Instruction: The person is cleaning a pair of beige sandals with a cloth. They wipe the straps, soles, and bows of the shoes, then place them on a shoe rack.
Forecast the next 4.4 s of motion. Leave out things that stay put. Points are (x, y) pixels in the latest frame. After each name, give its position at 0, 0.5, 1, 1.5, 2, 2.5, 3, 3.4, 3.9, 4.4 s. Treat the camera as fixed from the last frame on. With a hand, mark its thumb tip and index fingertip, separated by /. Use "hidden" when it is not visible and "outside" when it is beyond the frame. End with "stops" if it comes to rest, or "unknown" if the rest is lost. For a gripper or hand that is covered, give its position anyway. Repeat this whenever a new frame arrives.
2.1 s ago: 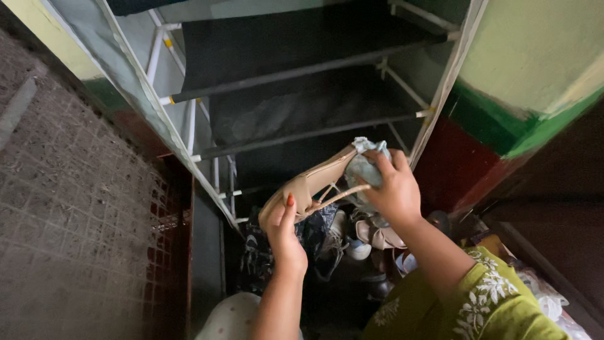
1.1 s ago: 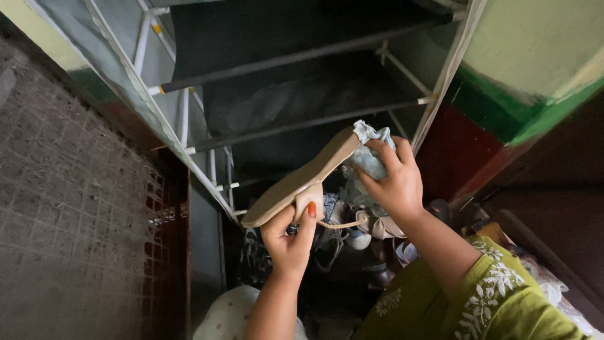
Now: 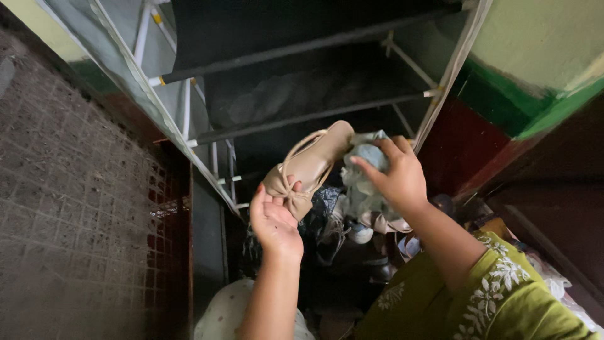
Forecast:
beige sandal with bow: (311, 165) (314, 170) (320, 171) (322, 166) (323, 163) (325, 163) (326, 160) (324, 159) (324, 158) (307, 152)
light blue cloth: (364, 179) (368, 204) (362, 205) (354, 203) (349, 202) (350, 202) (349, 202) (348, 202) (349, 200) (357, 192)
left hand: (258, 187)/(280, 173) (249, 184)/(288, 171) (251, 177)/(296, 166) (253, 177)/(292, 163) (258, 174)/(293, 163) (298, 184)/(293, 173) (308, 190)/(291, 170) (306, 187)/(286, 169) (298, 183)/(291, 169) (263, 180)/(269, 174)
right hand: (355, 163)/(374, 145) (343, 185)/(340, 160) (343, 180)/(345, 170) (346, 179)/(346, 167) (344, 174)/(347, 163) (345, 171)/(349, 160) (343, 173)/(347, 162) (343, 173)/(345, 162) (345, 170)/(349, 157) (352, 159)/(356, 146)

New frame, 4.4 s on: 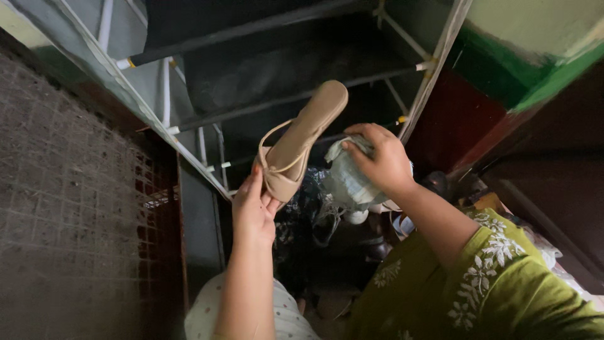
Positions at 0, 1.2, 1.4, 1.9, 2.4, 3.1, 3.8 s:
beige sandal with bow: (300, 140) (299, 130) (298, 128) (299, 128) (300, 128) stops
light blue cloth: (351, 178) (330, 233) stops
left hand: (256, 170)/(263, 164) (266, 170)/(272, 168) (267, 168)/(274, 166) stops
right hand: (345, 144)/(348, 131) (307, 193)/(301, 169) (306, 193)/(299, 170) (309, 193)/(300, 167) (310, 192)/(302, 170) (311, 191)/(304, 178) (311, 191)/(306, 184)

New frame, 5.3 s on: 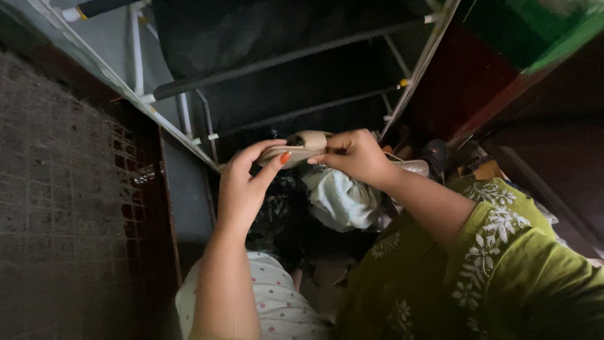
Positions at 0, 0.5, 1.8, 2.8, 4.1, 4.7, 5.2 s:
beige sandal with bow: (297, 149) (295, 145) (268, 129) (279, 124) (252, 138) (248, 140) (243, 136)
light blue cloth: (343, 200) (344, 206) (349, 197) (346, 218) (362, 236) (364, 224) (363, 192)
left hand: (285, 155)/(281, 142) (241, 135)/(251, 131) (248, 134)/(261, 151) (266, 138)/(258, 127) (253, 141)/(249, 141) (250, 141)/(246, 146) (248, 137)/(246, 144)
right hand: (314, 163)/(319, 157) (317, 150)/(323, 158) (326, 147)/(332, 154) (318, 180)/(316, 173) (329, 160)/(331, 209) (358, 213)/(333, 193) (361, 167)/(352, 149)

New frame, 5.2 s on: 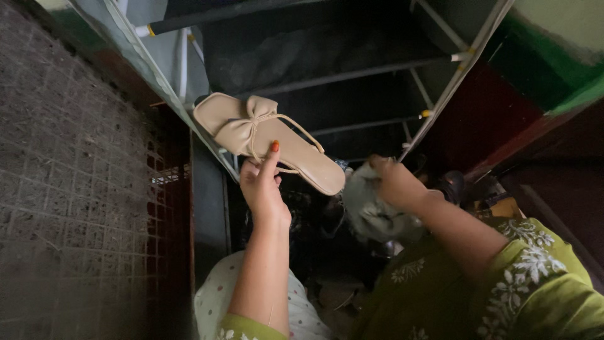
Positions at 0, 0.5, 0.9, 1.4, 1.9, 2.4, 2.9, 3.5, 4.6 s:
beige sandal with bow: (270, 143) (275, 144) (280, 142) (291, 143) (306, 147) (303, 152) (305, 152) (306, 151) (313, 154)
light blue cloth: (376, 208) (375, 185) (373, 180) (372, 196) (369, 202) (367, 204) (366, 203) (366, 202) (366, 214)
left hand: (275, 143)/(271, 150) (275, 145)/(273, 149) (281, 145)/(279, 149) (289, 145)/(289, 148) (300, 149)/(297, 159) (289, 149)/(295, 147) (287, 149)/(296, 148) (288, 148)/(297, 145) (299, 150)/(306, 145)
right hand: (376, 183)/(368, 165) (380, 141)/(371, 149) (395, 119)/(374, 142) (363, 160)/(354, 145) (342, 174)/(339, 168) (345, 176)/(342, 171) (345, 175)/(343, 169) (346, 174)/(343, 169) (341, 191)/(339, 187)

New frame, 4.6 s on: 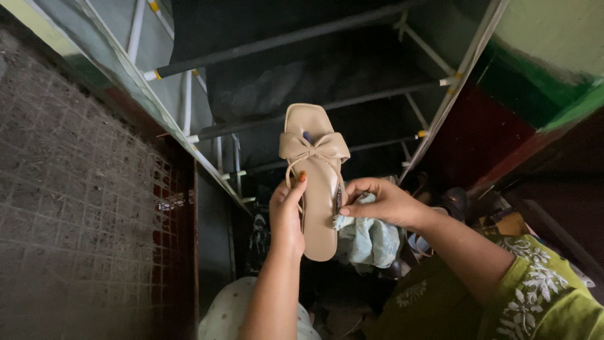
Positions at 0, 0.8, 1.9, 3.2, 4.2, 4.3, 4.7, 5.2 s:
beige sandal with bow: (315, 179) (313, 188) (318, 181) (321, 181) (307, 165) (305, 165) (298, 169) (306, 167)
beige sandal with bow: hidden hidden hidden hidden (403, 198) (403, 198) (403, 198) (378, 179)
light blue cloth: (368, 237) (367, 239) (371, 230) (372, 227) (359, 269) (364, 267) (372, 258) (374, 267)
left hand: (301, 176)/(308, 171) (297, 179)/(315, 178) (296, 175)/(300, 180) (300, 176)/(305, 179) (289, 155)/(296, 156) (287, 157)/(292, 159) (282, 162)/(289, 165) (284, 159)/(297, 161)
right hand: (343, 215)/(341, 211) (344, 217)/(337, 211) (352, 198)/(348, 193) (346, 197)/(344, 192) (360, 235)/(362, 230) (372, 232)/(375, 226) (397, 224)/(398, 218) (380, 177)/(379, 174)

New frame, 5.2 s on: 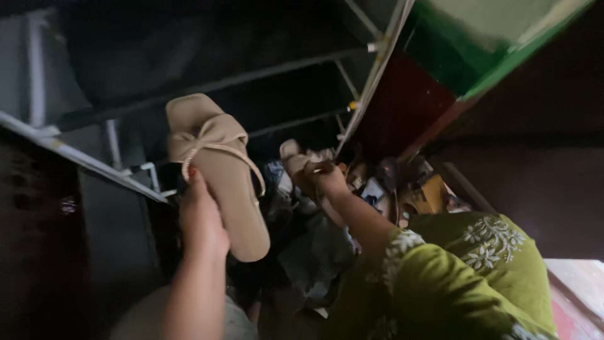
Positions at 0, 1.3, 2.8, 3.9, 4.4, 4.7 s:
beige sandal with bow: (221, 176) (213, 222) (196, 212) (188, 220) stops
beige sandal with bow: (308, 176) (254, 189) (244, 185) (283, 153) (281, 147) (282, 142)
left hand: (190, 171)/(210, 169) (254, 221)/(210, 219) (223, 209)/(196, 187) (210, 211)/(182, 193) (207, 209)/(183, 188) (211, 207)/(190, 188)
right hand: (309, 174)/(308, 169) (281, 192)/(284, 187) (255, 206)/(257, 196) (291, 173)/(289, 169) (290, 171)/(288, 165) (290, 174)/(287, 165)

